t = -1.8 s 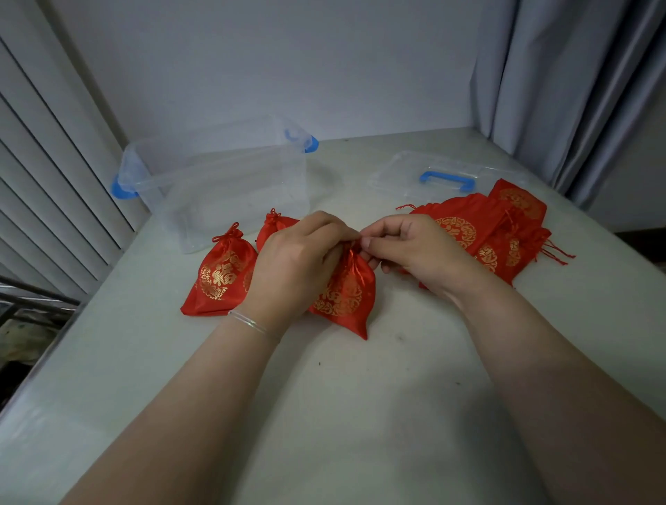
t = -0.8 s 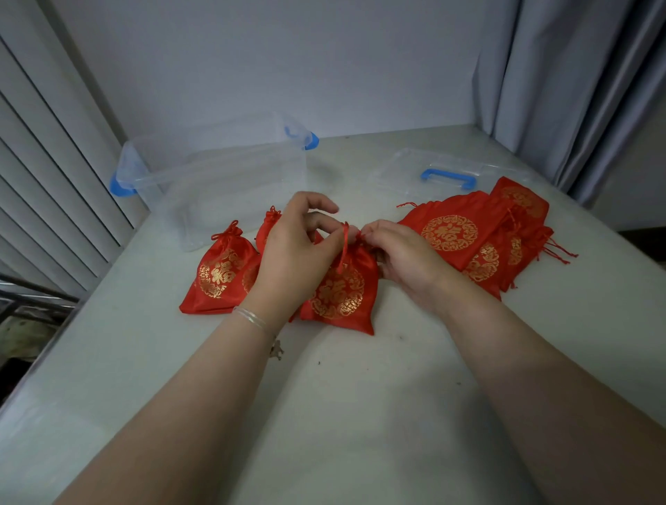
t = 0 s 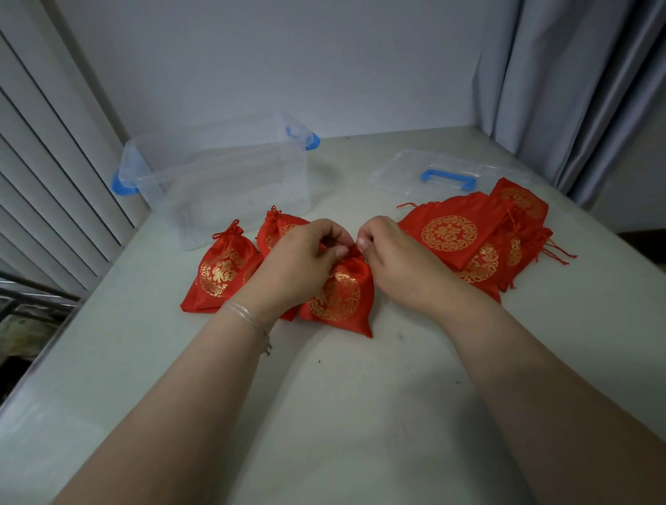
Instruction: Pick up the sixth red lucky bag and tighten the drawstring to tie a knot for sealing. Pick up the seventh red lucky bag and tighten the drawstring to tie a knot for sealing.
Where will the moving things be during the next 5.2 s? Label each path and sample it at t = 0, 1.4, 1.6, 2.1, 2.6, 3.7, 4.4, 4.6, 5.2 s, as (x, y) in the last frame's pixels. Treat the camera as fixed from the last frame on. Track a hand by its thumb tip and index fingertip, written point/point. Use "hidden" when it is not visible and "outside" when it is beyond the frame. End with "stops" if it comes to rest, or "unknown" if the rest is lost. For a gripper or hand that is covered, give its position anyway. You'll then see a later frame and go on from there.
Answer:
red drawstring bag with gold emblem: (340, 292) (337, 281) (340, 284) (342, 295) (345, 291) (354, 267) (315, 258) (305, 281) (305, 281)
red drawstring bag with gold emblem: (454, 228) (454, 228) (454, 228) (454, 228) (454, 228) (454, 228) (444, 221) (414, 206) (347, 243)
left hand: (344, 248)/(352, 246) (338, 242)/(338, 235) (347, 247)/(345, 242) (342, 240)/(349, 237) (353, 241)/(360, 232) (348, 246)/(349, 215) (287, 209)/(276, 203) (323, 204)/(324, 215) (333, 215)/(338, 216)
right hand: (357, 236)/(357, 244) (347, 246)/(348, 250) (355, 238)/(335, 227) (353, 238)/(352, 242) (364, 245)/(350, 237) (372, 215)/(369, 209) (446, 216)/(459, 206) (409, 200)/(414, 188) (368, 215)/(367, 198)

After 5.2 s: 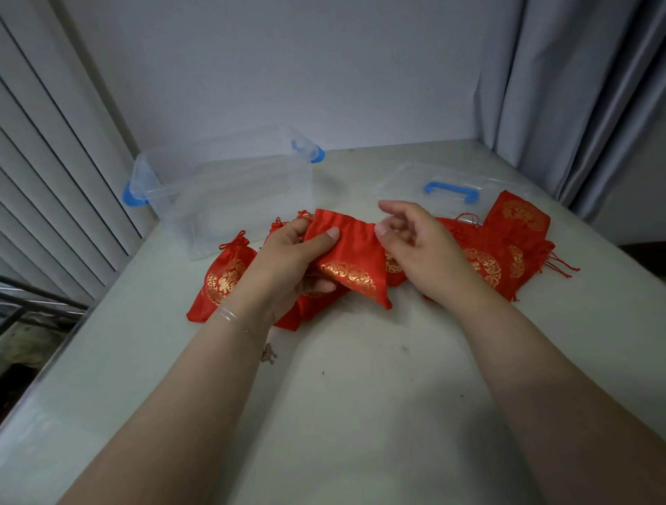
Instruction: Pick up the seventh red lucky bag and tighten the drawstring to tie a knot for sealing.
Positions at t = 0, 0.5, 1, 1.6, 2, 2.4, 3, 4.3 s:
red drawstring bag with gold emblem: (352, 256) (336, 274) (344, 275) (330, 311) (344, 317) (350, 311) (338, 309) (353, 314)
left hand: (337, 227)/(343, 229) (323, 220)/(330, 219) (280, 211)/(295, 218) (344, 247)/(340, 243) (362, 273)/(354, 271) (348, 249)/(345, 261) (342, 245)/(343, 254) (353, 254)/(358, 254)
right hand: (372, 228)/(371, 211) (362, 244)/(359, 255) (374, 246)/(387, 267) (363, 257)/(372, 276) (354, 240)/(358, 256) (352, 266)/(344, 258) (386, 219)/(388, 232) (363, 268)/(362, 262)

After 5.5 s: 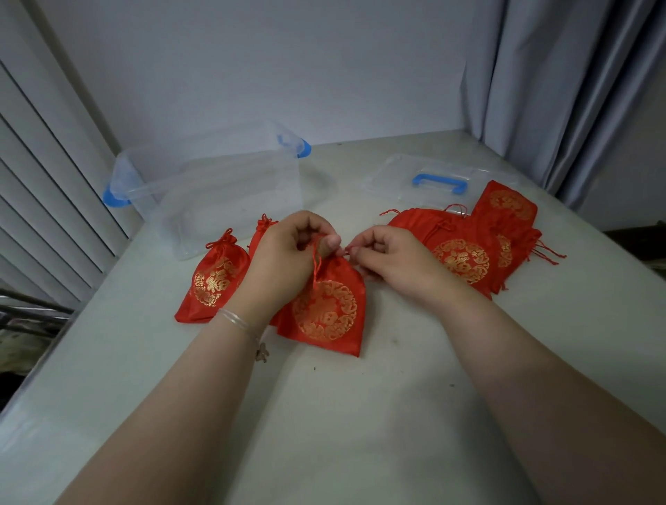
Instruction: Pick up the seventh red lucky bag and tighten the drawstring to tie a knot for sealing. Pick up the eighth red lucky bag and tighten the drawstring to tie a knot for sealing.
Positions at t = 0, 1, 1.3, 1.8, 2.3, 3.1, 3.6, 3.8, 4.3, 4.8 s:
red drawstring bag with gold emblem: (326, 307) (312, 326) (315, 324) (321, 309) (334, 306) (331, 313) (330, 312) (329, 311) (338, 301) (317, 274)
red drawstring bag with gold emblem: (416, 224) (416, 224) (416, 224) (416, 224) (416, 224) (416, 224) (416, 224) (416, 224) (416, 224) (383, 244)
left hand: (338, 237)/(333, 236) (335, 274)/(336, 266) (339, 267)/(335, 267) (336, 241)/(333, 244) (334, 254)/(331, 252) (338, 252)/(342, 248) (347, 248)/(348, 245) (342, 245)/(340, 249) (338, 245)/(335, 244) (282, 233)/(283, 220)
right hand: (348, 251)/(348, 251) (332, 258)/(332, 258) (335, 255)/(331, 251) (341, 243)/(349, 255) (337, 258)/(342, 264) (349, 243)/(341, 239) (354, 256)/(351, 253) (355, 255)/(354, 255) (362, 248)/(364, 245) (368, 263)/(382, 239)

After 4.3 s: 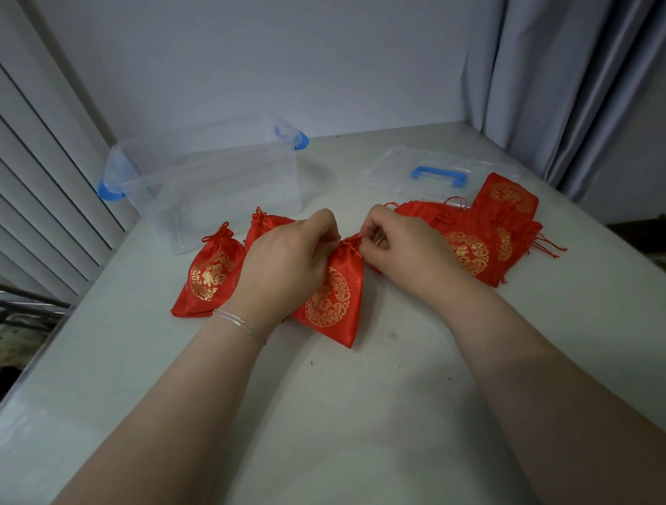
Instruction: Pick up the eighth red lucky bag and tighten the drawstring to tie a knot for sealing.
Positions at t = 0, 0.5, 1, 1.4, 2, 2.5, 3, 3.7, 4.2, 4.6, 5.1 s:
red drawstring bag with gold emblem: (333, 295) (311, 268) (304, 289) stops
red drawstring bag with gold emblem: (424, 214) (383, 237) (366, 204) (299, 244) (316, 278) (322, 268) (331, 268) (342, 259) (365, 258) (320, 271) (311, 328)
left hand: (335, 238)/(332, 237) (278, 226)/(279, 213) (310, 202)/(299, 225) (299, 217)/(311, 218) (297, 203)/(317, 229) (285, 202)/(301, 230) (292, 209)/(313, 210) (279, 206)/(316, 215) (269, 211)/(286, 238) (261, 189)/(295, 207) (346, 270)/(345, 259)
right hand: (359, 241)/(361, 238) (366, 256)/(381, 232) (372, 216)/(373, 219) (314, 249)/(326, 258) (360, 232)/(359, 240) (357, 225)/(357, 232) (359, 220)/(360, 218) (388, 200)/(377, 216) (461, 196)/(445, 194) (389, 203)/(386, 215) (348, 231)/(350, 243)

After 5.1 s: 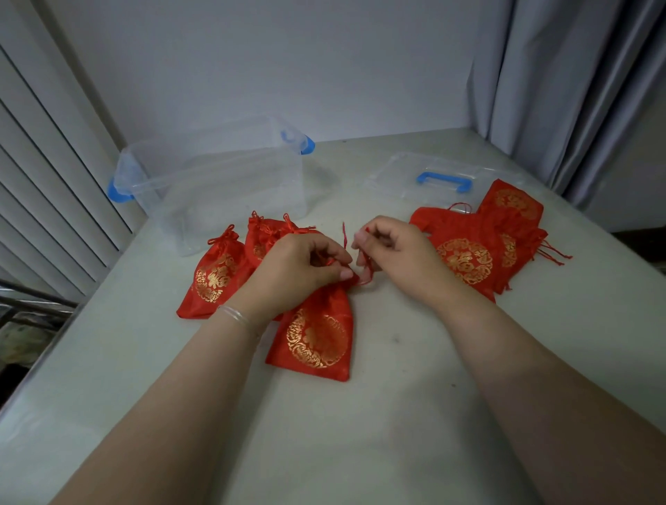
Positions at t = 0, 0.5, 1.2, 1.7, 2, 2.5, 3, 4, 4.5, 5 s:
red drawstring bag with gold emblem: (315, 331) (334, 324) (355, 307) (370, 305) (351, 305) (332, 302) (349, 300) (334, 327) (335, 328) (350, 313)
left hand: (351, 274)/(350, 263) (352, 252)/(351, 261) (342, 246)/(345, 253) (336, 259)/(344, 252) (338, 245)/(348, 235) (341, 244)/(349, 240) (339, 244)/(333, 254) (344, 269)/(340, 260) (349, 256)/(347, 255) (334, 254)/(334, 248)
right hand: (354, 236)/(355, 248) (352, 235)/(338, 236) (378, 209)/(377, 223) (357, 234)/(353, 243) (355, 241)/(348, 237) (356, 249)/(351, 245) (372, 244)/(376, 248) (341, 255)/(340, 251) (348, 246)/(335, 239) (337, 256)/(341, 260)

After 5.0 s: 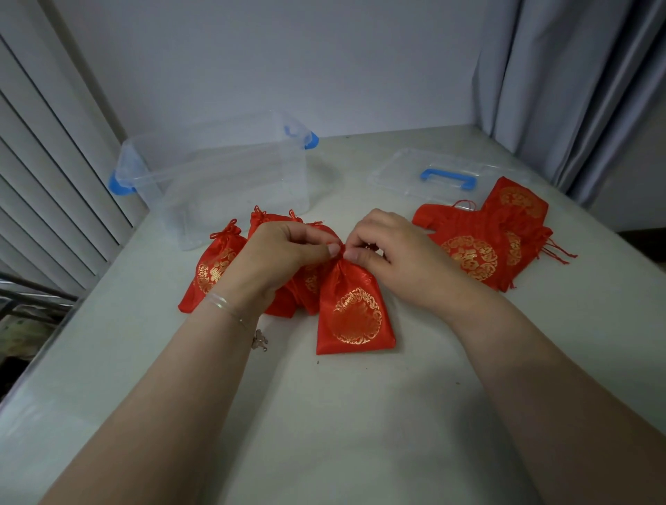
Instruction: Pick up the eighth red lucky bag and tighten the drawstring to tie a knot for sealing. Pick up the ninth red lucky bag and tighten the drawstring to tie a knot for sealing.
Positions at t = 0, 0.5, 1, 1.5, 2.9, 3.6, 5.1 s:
red drawstring bag with gold emblem: (354, 309) (336, 303) (330, 296) (335, 299) (280, 251) (269, 260) (269, 260)
red drawstring bag with gold emblem: (469, 255) (469, 255) (469, 255) (469, 255) (450, 256) (403, 236) (361, 267)
left hand: (338, 250)/(338, 244) (349, 251)/(349, 246) (347, 240)/(349, 239) (358, 244)/(350, 245) (266, 213)/(251, 199) (358, 208)/(362, 246) (301, 187)/(358, 197)
right hand: (342, 252)/(346, 256) (349, 245)/(351, 253) (349, 236)/(357, 246) (364, 250)/(350, 241) (421, 233)/(430, 211) (387, 210)/(385, 204) (377, 220)/(398, 238)

